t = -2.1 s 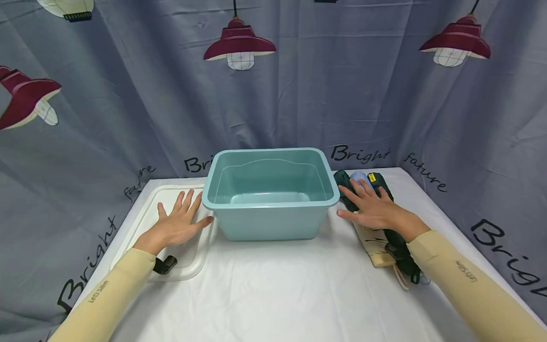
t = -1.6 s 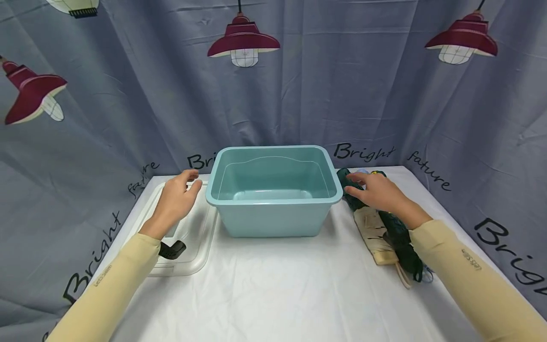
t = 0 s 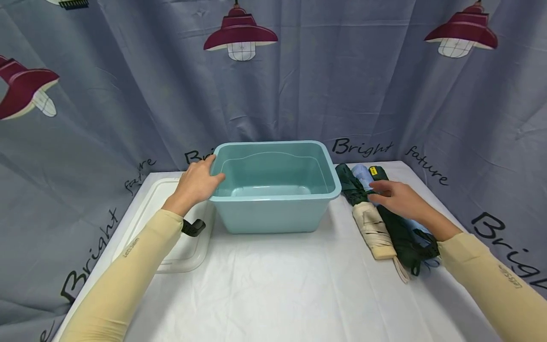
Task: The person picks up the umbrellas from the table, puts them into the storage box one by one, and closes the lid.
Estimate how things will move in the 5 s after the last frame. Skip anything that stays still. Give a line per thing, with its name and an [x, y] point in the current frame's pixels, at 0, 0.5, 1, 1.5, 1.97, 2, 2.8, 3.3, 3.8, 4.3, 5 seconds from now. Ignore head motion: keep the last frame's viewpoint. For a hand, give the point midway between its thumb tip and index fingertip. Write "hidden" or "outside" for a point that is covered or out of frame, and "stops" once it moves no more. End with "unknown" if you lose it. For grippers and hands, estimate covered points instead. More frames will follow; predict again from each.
beige folded umbrella: [373, 230] [373, 230] [373, 230] [372, 234] [368, 233] [368, 233] [365, 232] [365, 232] [364, 231] [365, 216] [364, 187]
right hand: [374, 190] [376, 208] [368, 220] [366, 226] [364, 221] [364, 221] [363, 218] [361, 215] [358, 213] [358, 197] [360, 168]

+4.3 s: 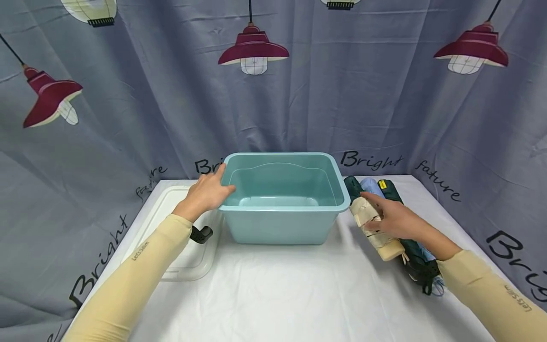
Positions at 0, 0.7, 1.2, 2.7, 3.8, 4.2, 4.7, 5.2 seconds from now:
beige folded umbrella: [375, 229] [376, 200] [369, 179] [311, 154] [285, 161] [273, 171] [264, 180] [257, 189]
right hand: [368, 209] [370, 179] [362, 158] [302, 136] [277, 148] [264, 160] [255, 170] [248, 180]

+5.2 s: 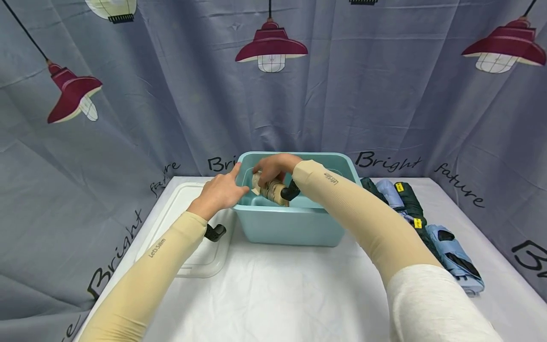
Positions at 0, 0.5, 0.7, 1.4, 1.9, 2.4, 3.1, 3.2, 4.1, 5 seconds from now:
beige folded umbrella: [271, 189] [264, 194] [262, 196] [259, 199] stops
right hand: [263, 179] [261, 190] [262, 196] [260, 201] [256, 202] [254, 198] [255, 194] [256, 192] [279, 189] [326, 186]

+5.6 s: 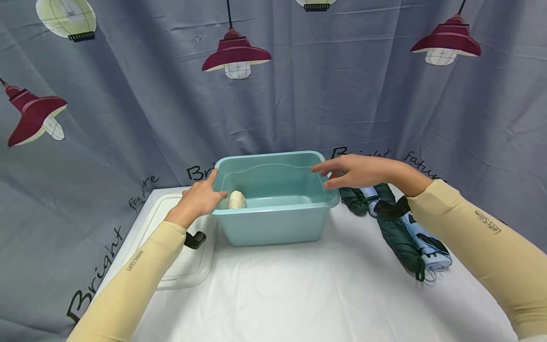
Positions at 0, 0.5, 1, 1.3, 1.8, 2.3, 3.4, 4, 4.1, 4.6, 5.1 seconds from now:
right hand: [324, 179] [351, 181] [368, 189] [377, 197] [387, 204] [392, 213] [394, 219] [395, 218] [394, 218] [387, 218] [390, 220]

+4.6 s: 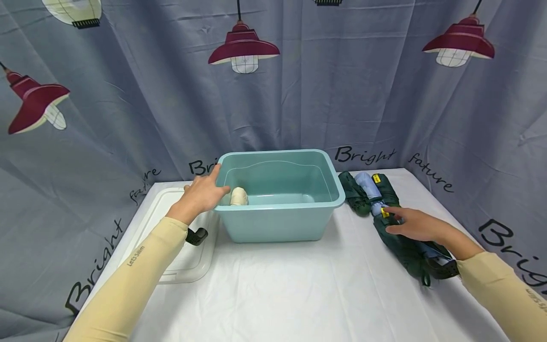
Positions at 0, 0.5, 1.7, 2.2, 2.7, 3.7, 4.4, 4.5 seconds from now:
dark green folded umbrella: [402, 246] [400, 245] [392, 245] [391, 245] [392, 243] [382, 197] [346, 178] [340, 177]
right hand: [392, 220] [394, 223] [385, 226] [387, 226] [388, 224] [376, 176] [338, 154] [334, 154]

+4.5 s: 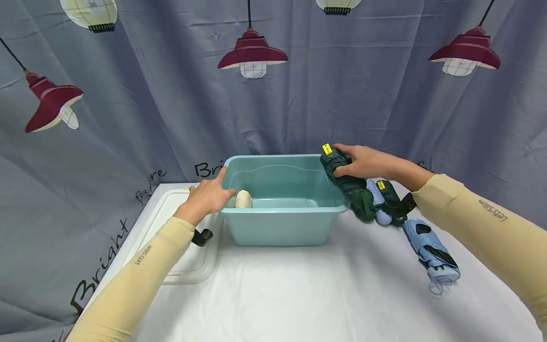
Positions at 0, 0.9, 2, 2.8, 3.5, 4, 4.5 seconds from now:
dark green folded umbrella: [347, 181] [309, 178] [280, 191] [266, 200] [260, 200] stops
right hand: [340, 159] [304, 161] [275, 182] [266, 203] [262, 197] stops

